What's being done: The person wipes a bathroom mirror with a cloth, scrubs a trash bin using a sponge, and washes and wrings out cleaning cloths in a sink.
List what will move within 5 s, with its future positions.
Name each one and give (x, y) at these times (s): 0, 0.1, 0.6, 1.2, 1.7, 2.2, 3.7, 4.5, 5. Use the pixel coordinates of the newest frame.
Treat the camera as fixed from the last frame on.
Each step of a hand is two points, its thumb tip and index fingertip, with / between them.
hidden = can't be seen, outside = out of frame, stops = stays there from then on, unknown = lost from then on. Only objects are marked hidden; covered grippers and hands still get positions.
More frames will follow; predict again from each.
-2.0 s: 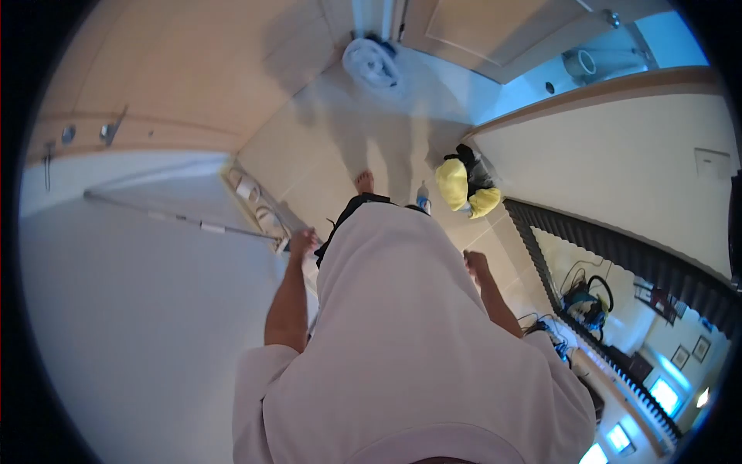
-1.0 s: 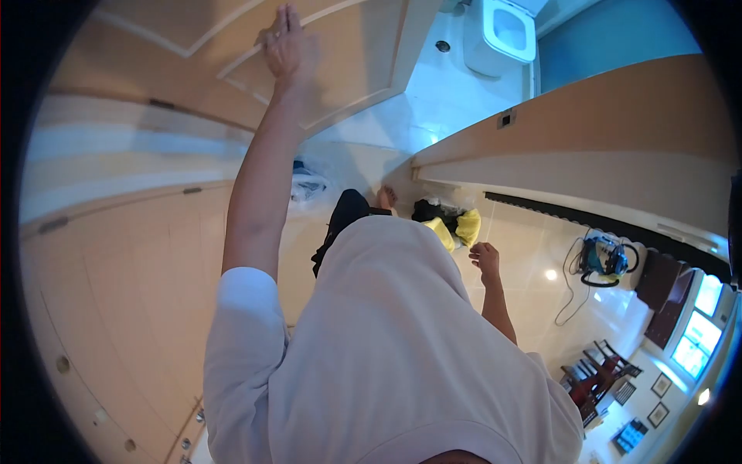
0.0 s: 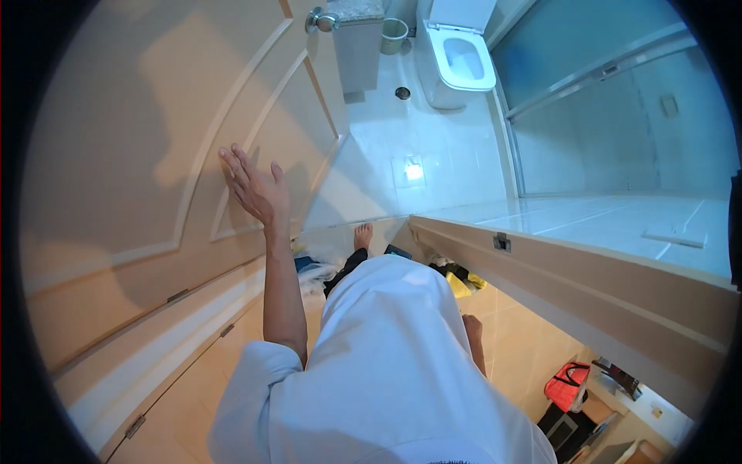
wooden paneled door: (209, 122) (202, 122) (174, 114) (186, 99) (202, 124) stops
yellow sponge with black scouring pad: hidden hidden outside outside outside hidden (407, 346) (507, 316) (468, 288)
left hand: (273, 160)/(235, 142) (269, 156)/(230, 138) (244, 148)/(212, 131) (277, 147)/(268, 149) (322, 228)/(333, 237) (374, 233)/(382, 235) (439, 255)/(437, 251) (443, 270)/(439, 267) (393, 297)/(388, 294)
right hand: (462, 313)/(458, 315) (459, 313)/(455, 315) (420, 203)/(420, 210) outside outside (337, 49)/(336, 39) (409, 342)/(414, 358) (509, 314)/(515, 319) (475, 286)/(472, 293)

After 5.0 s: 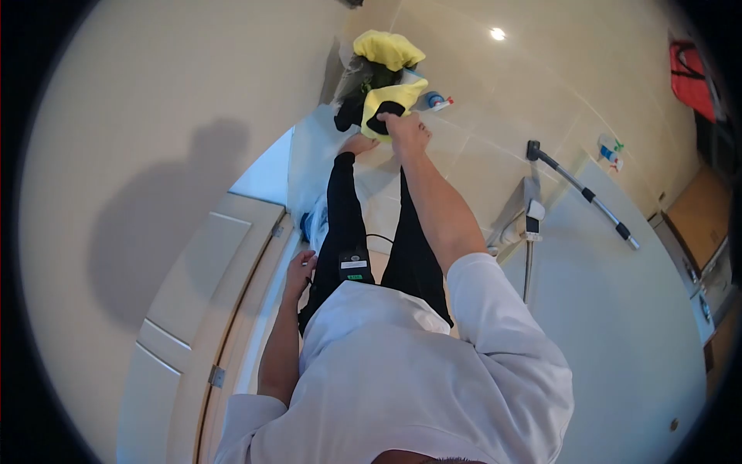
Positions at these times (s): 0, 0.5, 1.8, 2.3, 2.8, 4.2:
yellow sponge with black scouring pad: (388, 116) (382, 85) hidden hidden hidden hidden
left hand: (314, 253)/(313, 250) (322, 240)/(321, 234) (243, 279)/(246, 276) (242, 278)/(241, 274) (189, 264)/(193, 259) (137, 214)/(139, 205)
right hand: (380, 113)/(406, 112) (371, 90)/(397, 96) (370, 194)/(375, 201) (298, 213)/(303, 214) (238, 196)/(250, 194) (264, 278)/(264, 276)

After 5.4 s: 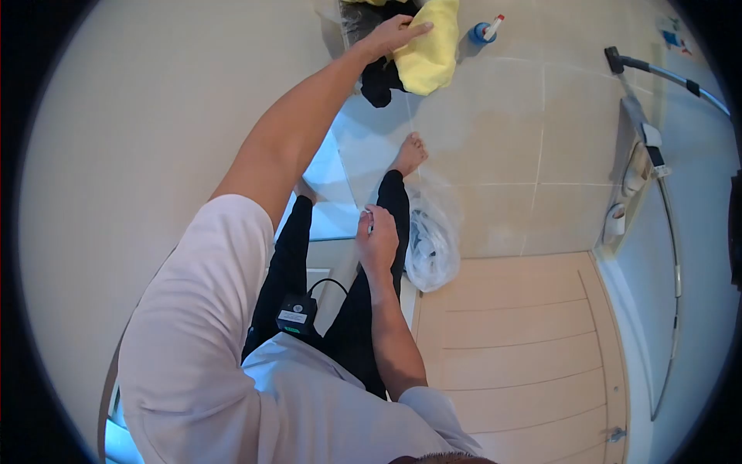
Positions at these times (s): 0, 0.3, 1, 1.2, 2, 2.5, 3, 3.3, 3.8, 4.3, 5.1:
pale yellow cloth: (428, 49) (427, 56) (460, 275) (442, 273) (447, 260) stops
black fabric bundle: (379, 81) (379, 81) (379, 81) (379, 81) (379, 81) (379, 81) (411, 156) (451, 223) (466, 270) (448, 219) (460, 217)
plastic-lined trash bin: (373, 26) (373, 26) (373, 26) (373, 26) (406, 57) (416, 92) (415, 107) (414, 114) (426, 127) (432, 133) (420, 116)
left hand: (426, 23)/(414, 25) (420, 28)/(412, 13) (454, 283)/(455, 271) (447, 249)/(452, 234) (375, 53)/(360, 57) (386, 101)/(375, 104) (389, 122)/(378, 124) (389, 121)/(379, 125) (405, 136)/(393, 135) (395, 150)/(389, 143) (347, 218)/(344, 216)
right hand: (367, 212)/(369, 205) (369, 208)/(372, 202) (462, 284)/(471, 279) (437, 293)/(442, 296) (446, 80)/(456, 83) (442, 131)/(454, 132) (397, 176)/(427, 172) (437, 240)/(445, 235) (461, 269)/(466, 267) (440, 222)/(442, 232) (441, 155)/(444, 154)

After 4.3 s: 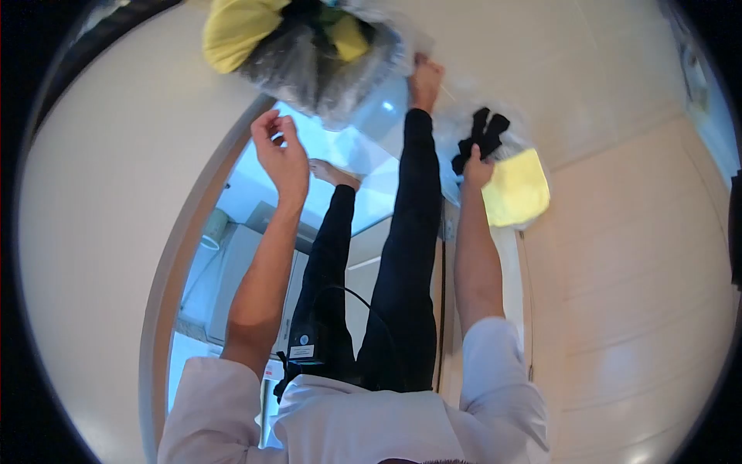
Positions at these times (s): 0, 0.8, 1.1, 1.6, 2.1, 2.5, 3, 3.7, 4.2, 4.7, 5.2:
bright yellow cloth: (241, 29) (241, 29) (241, 29) (241, 29) (241, 29) (241, 29) (188, 229) (175, 216) (200, 230) stops
plastic-lined trash bin: (325, 56) (336, 45) (326, 50) (323, 185) (253, 280) (201, 244) (191, 193) (189, 180) stops
green cloth: (359, 14) (359, 14) (359, 14) (359, 14) (359, 14) (359, 14) (359, 14) (309, 47) (290, 63) (294, 64) (298, 51)
left hand: (289, 112)/(282, 109) (302, 216)/(305, 213) (271, 285)/(274, 280) (247, 302)/(249, 294) (226, 293)/(228, 285) (205, 281)/(207, 274) (182, 222)/(182, 221) (183, 220)/(175, 221) (202, 237)/(203, 234) stops
right hand: (475, 144)/(488, 154) (391, 67)/(403, 62) (380, 75)/(398, 76) (380, 230)/(401, 204) (264, 306)/(266, 289) (194, 253)/(199, 250) (183, 196)/(185, 196) (170, 206)/(167, 197) (216, 136)/(216, 130) (194, 179)/(192, 175) (215, 149)/(211, 131)

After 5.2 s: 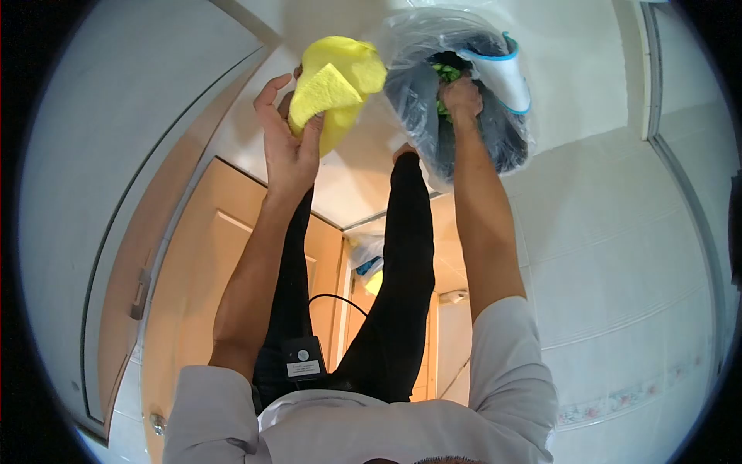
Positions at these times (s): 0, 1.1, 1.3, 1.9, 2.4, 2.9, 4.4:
bright yellow cloth: (334, 87) (462, 127) (465, 106) (481, 157) hidden hidden hidden
green cloth: (446, 84) (443, 258) (472, 225) (419, 441) hidden hidden hidden
left hand: (319, 105)/(293, 74) (418, 205)/(466, 175) (444, 191)/(450, 159) (439, 351)/(410, 306) unknown
right hand: (438, 78)/(464, 77) (436, 241)/(448, 213) (481, 207)/(496, 174) (501, 260)/(491, 213) unknown

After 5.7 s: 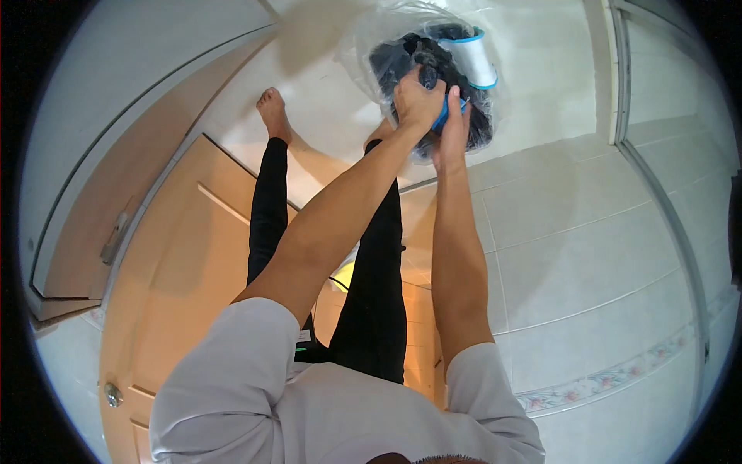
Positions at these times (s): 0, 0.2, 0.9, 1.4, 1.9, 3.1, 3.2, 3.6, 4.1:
blue and black cloth bundle: (437, 99) (442, 104) (449, 80) (452, 136) hidden hidden hidden hidden hidden
left hand: (445, 80)/(420, 65) (447, 86)/(427, 68) (457, 77)/(446, 64) (465, 125)/(445, 97) unknown
right hand: (461, 87)/(451, 85) (462, 85)/(444, 80) (457, 77)/(444, 71) (485, 113)/(456, 104) (441, 396)/(422, 323) (300, 347)/(297, 340) (306, 351)/(302, 342) (318, 360)/(314, 352) (324, 372)/(319, 364)

